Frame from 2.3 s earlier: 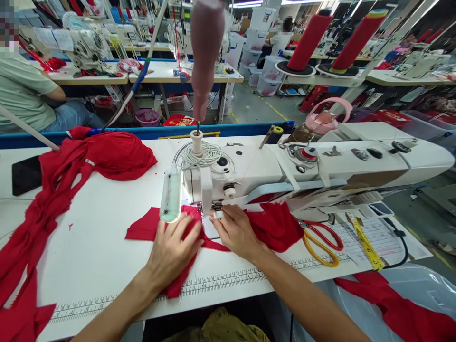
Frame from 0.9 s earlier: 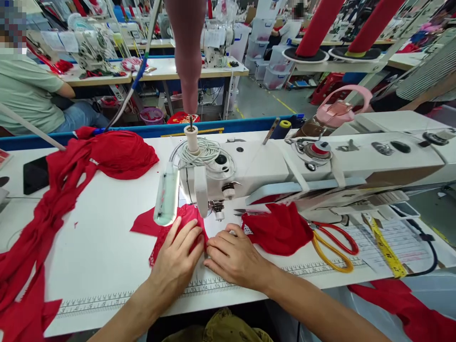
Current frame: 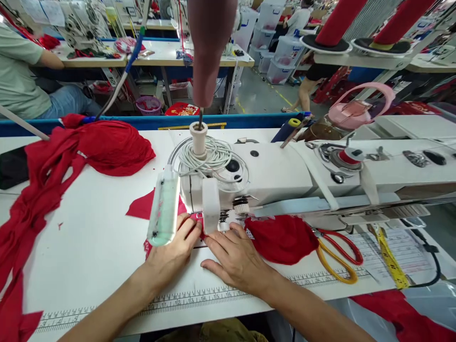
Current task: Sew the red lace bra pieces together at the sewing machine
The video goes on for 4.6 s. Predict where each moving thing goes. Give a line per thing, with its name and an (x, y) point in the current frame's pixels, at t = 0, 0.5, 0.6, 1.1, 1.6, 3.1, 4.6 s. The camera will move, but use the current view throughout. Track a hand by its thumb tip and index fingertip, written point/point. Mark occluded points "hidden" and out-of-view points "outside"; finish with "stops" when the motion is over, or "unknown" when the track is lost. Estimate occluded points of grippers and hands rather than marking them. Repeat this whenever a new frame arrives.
red lace bra piece: (182, 217) (181, 214) (180, 213) (183, 216) (182, 209) (184, 208) (181, 206)
red lace bra piece with white label: (281, 238) (281, 238) (281, 238) (281, 238) (281, 238) (236, 292) (213, 293)
right hand: (200, 262)/(203, 240) (211, 270)/(209, 243) (206, 272)/(204, 243) (203, 280)/(200, 249) (205, 265)/(203, 235) (223, 298)/(214, 267) (219, 243)/(202, 235)

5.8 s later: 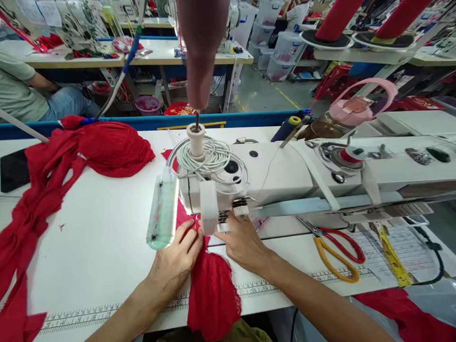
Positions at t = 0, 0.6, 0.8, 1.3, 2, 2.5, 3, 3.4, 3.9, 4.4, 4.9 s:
red lace bra piece: (182, 213) (180, 207) (184, 217) (181, 220) (179, 209) (169, 215) (169, 214) (176, 219) stops
red lace bra piece with white label: (214, 293) (214, 291) (216, 296) (154, 291) (168, 290) (169, 277) (169, 279) (167, 281) (166, 278) (168, 279) (168, 282)
left hand: (191, 240)/(201, 230) (185, 227)/(201, 217) (192, 257)/(189, 235) (147, 258)/(143, 237) (191, 233)/(195, 235) (191, 239)/(198, 235) (192, 243)/(201, 237) (187, 244)/(200, 238) (190, 246)/(199, 239) (187, 242)/(200, 237) (194, 244)/(200, 237)
right hand: (231, 232)/(218, 233) (235, 229)/(215, 226) (233, 232)/(213, 232) (229, 234)/(204, 224) (216, 235)/(205, 236) (214, 236)/(205, 234) (217, 239)/(205, 234) (216, 240)/(204, 236) (217, 240)/(205, 238) (218, 240)/(205, 240) (221, 236)/(204, 234)

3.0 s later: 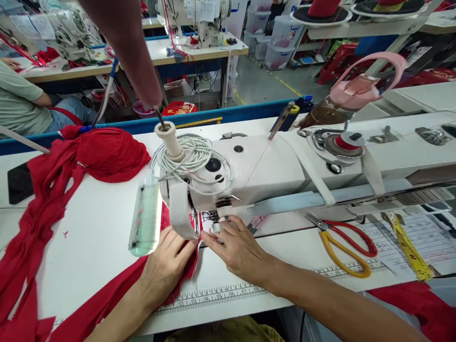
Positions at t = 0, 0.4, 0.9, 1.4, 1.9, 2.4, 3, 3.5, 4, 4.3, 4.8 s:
red lace bra piece: (165, 217) (173, 221) (172, 219) (173, 217) (174, 217) (183, 217) (184, 219) (180, 214) (176, 215) stops
red lace bra piece with white label: (162, 283) (160, 285) (160, 282) (161, 283) (162, 286) (155, 288) (161, 271) (165, 263) (152, 268) (142, 272) (123, 258)
left hand: (189, 244)/(199, 238) (185, 245)/(197, 239) (187, 247)/(197, 240) (185, 243)/(198, 238) (191, 245)/(198, 237) (192, 250)/(201, 238) (181, 243)/(197, 228) (179, 237)/(194, 223) (146, 207)/(158, 190) (167, 287)/(171, 264) (178, 259)/(180, 241)
right hand: (215, 239)/(203, 234) (214, 240)/(202, 236) (214, 239)/(203, 238) (216, 240)/(203, 241) (220, 235)/(202, 234) (216, 235)/(200, 233) (220, 232)/(211, 239) (223, 231)/(220, 242) (229, 223)/(212, 223) (208, 232)/(190, 234) (197, 244)/(189, 238)

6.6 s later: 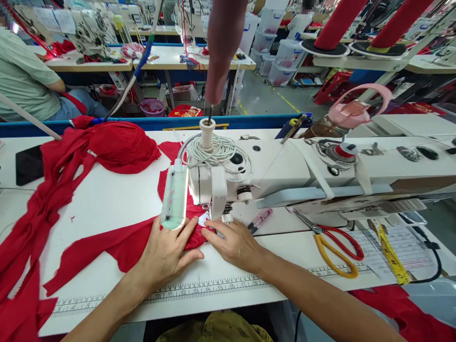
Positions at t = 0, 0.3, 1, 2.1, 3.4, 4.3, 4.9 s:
red lace bra piece: (190, 205) (191, 204) (190, 205) (182, 200) (190, 208) stops
red lace bra piece with white label: (146, 243) (147, 244) (150, 248) (162, 248) (148, 252) stops
left hand: (203, 253)/(197, 219) (205, 251)/(197, 218) (210, 250)/(202, 217) (207, 249)/(202, 216) (204, 254)/(197, 226) (207, 250)/(197, 224) (207, 241)/(200, 216)
right hand: (210, 233)/(204, 231) (210, 232)/(205, 231) (213, 232)/(206, 230) (214, 231)/(210, 233) (221, 222)/(204, 215) (223, 224)/(203, 214) (224, 225)/(208, 218)

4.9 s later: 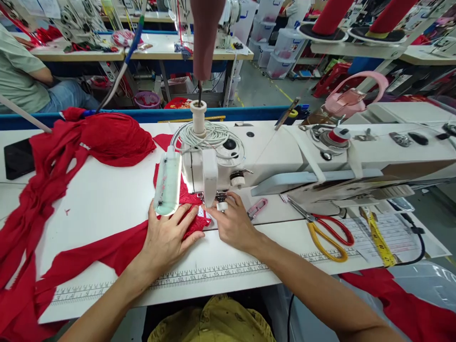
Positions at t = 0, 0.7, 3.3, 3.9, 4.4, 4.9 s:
red lace bra piece: (185, 195) (178, 192) (176, 190) (175, 186) (175, 192) (171, 194)
red lace bra piece with white label: (142, 243) (144, 244) (155, 240) (161, 245) (165, 245) (166, 247)
left hand: (202, 230)/(196, 207) (203, 235)/(197, 204) (181, 192)/(180, 196) (185, 211)/(183, 219) (182, 211)/(196, 210) (185, 214)/(199, 207)
right hand: (220, 215)/(204, 209) (208, 222)/(203, 220) (218, 215)/(201, 210) (218, 219)/(200, 210) (216, 218)/(205, 218) (218, 220)/(211, 225)

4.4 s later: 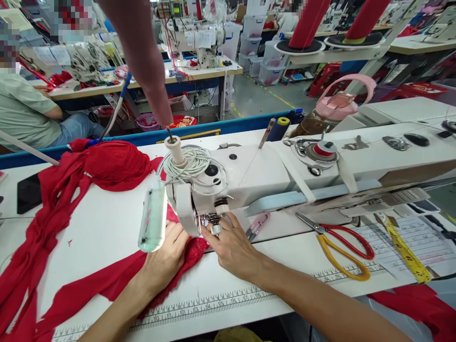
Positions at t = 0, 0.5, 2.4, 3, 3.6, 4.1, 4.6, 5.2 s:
red lace bra piece: (172, 215) (168, 217) hidden (181, 211) (178, 211) (178, 210) (176, 208) (176, 213)
red lace bra piece with white label: (164, 274) (165, 276) (163, 274) (157, 281) (157, 278) (159, 278) (158, 278) (156, 274)
right hand: (217, 238)/(206, 238) (220, 240)/(212, 245) (222, 236)/(215, 241) (209, 244)/(199, 239) (209, 240)/(201, 238) (214, 232)/(204, 232) stops

